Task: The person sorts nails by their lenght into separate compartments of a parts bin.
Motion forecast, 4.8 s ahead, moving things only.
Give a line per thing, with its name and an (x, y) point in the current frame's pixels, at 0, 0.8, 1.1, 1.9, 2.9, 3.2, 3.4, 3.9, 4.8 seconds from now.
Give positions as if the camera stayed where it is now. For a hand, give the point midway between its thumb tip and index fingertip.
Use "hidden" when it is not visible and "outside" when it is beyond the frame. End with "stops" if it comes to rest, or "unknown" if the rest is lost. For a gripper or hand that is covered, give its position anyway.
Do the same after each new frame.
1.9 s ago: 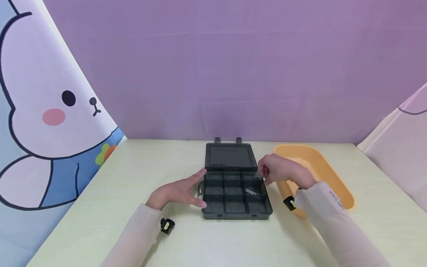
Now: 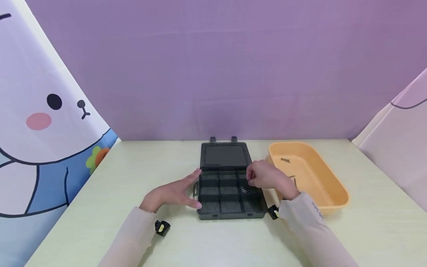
long silver nail: (295, 181) (295, 181) (295, 181) (295, 181) (295, 181) (295, 181) (295, 181) (295, 181) (306, 185)
right hand: (248, 183) (248, 183) (248, 183) (265, 173) (280, 172) (280, 175) (278, 178) (285, 178) (290, 178)

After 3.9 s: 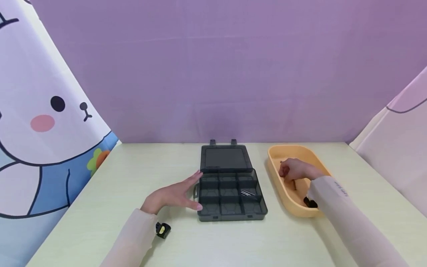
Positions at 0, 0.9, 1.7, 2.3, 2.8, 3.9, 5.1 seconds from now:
long silver nail: (290, 179) (290, 179) (288, 177) (286, 177) (289, 175) (282, 169) (257, 185)
long silver nail: (295, 185) (305, 186) (309, 184) stops
right hand: (283, 180) (289, 180) (288, 179) (288, 178) (290, 176) (281, 170) (260, 184)

